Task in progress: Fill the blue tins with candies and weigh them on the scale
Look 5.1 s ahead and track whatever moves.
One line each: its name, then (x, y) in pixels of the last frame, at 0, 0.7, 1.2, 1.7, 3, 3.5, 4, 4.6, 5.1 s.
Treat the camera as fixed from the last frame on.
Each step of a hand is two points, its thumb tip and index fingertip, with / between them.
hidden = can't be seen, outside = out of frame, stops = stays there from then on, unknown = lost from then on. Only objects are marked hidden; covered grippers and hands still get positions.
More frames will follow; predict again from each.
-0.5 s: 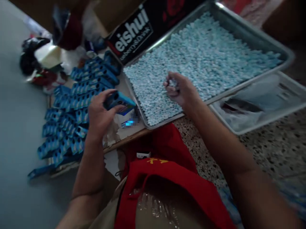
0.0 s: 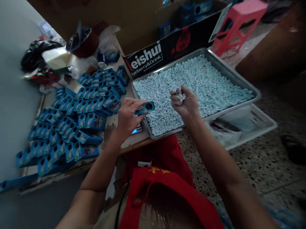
blue candy tin: (144, 108) (160, 95) (139, 102) (127, 118) (129, 118) (129, 118) (129, 118) (129, 118) (130, 116)
left hand: (146, 111)/(147, 102) (160, 104)/(161, 89) (141, 106)/(138, 91) (128, 120)/(122, 107) (119, 127)/(115, 118) (119, 129)/(114, 119) (119, 128)/(114, 118) (115, 129)/(108, 118) (133, 119)/(127, 111)
right hand: (177, 81)/(180, 91) (152, 63)/(153, 75) (169, 85)/(173, 89) (166, 108)/(165, 105) (135, 116)/(131, 112) (133, 115)/(128, 115) (135, 109)/(131, 108) (161, 112)/(161, 108) (150, 87)/(157, 95)

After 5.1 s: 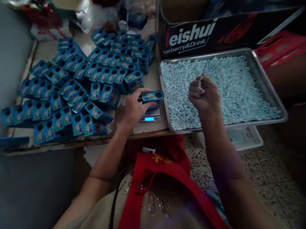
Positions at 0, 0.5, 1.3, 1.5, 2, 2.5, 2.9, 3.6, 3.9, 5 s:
blue candy tin: (152, 99) (170, 91) (147, 100) stops
left hand: (154, 104)/(151, 93) (174, 97)/(172, 86) (149, 106)/(145, 94) (146, 108)/(138, 90) (131, 110)/(127, 101) (133, 112)/(129, 103) (134, 114)/(131, 103) (136, 113)/(133, 104) (136, 110)/(131, 101) (138, 108)/(133, 100)
right hand: (197, 72)/(195, 84) (157, 70)/(161, 63) unknown

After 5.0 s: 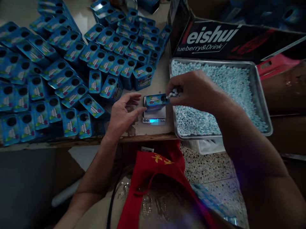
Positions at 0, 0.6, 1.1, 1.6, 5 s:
left hand: (146, 109)/(141, 98) (145, 111)/(140, 99) (149, 117)/(142, 105) (133, 131)/(125, 115) unknown
right hand: (171, 101)/(169, 99) (169, 95)/(167, 92) (193, 105)/(194, 99) (176, 96)/(184, 99) (193, 119)/(193, 111)

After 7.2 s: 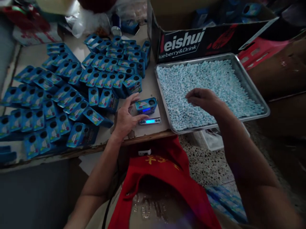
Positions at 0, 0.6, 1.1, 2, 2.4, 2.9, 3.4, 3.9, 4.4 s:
blue candy tin: (146, 106) (146, 108) (146, 108) (170, 89) (157, 89) (147, 104) (146, 106) stops
left hand: (148, 113)/(136, 98) (134, 120)/(129, 112) (132, 122)/(127, 112) (164, 96)/(175, 95) (153, 98)/(146, 88) (144, 113)/(133, 100) (132, 117)/(123, 106) (135, 115)/(127, 103) (143, 111)/(135, 99)

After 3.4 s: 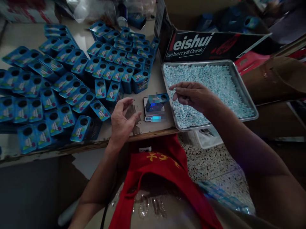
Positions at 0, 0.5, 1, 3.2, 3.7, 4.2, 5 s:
blue candy tin: (141, 81) (141, 81) (141, 81) (162, 101) (156, 102) (156, 102) (153, 102)
left hand: (140, 112)/(133, 100) (144, 110)/(137, 97) (152, 106)/(145, 93) unknown
right hand: (172, 89)/(171, 90) (168, 89)/(167, 88) (163, 97)/(164, 95) (165, 103)/(165, 103) (177, 98)/(176, 100) (186, 110)/(182, 98) (204, 86)/(200, 91)

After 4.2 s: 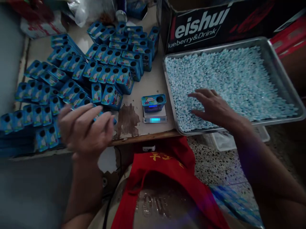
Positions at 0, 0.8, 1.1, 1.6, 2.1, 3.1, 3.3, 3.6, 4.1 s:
blue candy tin: (154, 102) (151, 102) (175, 88) (186, 88) (157, 95) (155, 102) stops
right hand: (191, 109)/(186, 96) (215, 80)/(208, 87) (228, 48)/(196, 62) (222, 35)/(197, 54) (212, 78)/(218, 75) (176, 87)/(177, 82) (172, 86)/(172, 82) (170, 89)/(172, 80) (184, 92)/(184, 84)

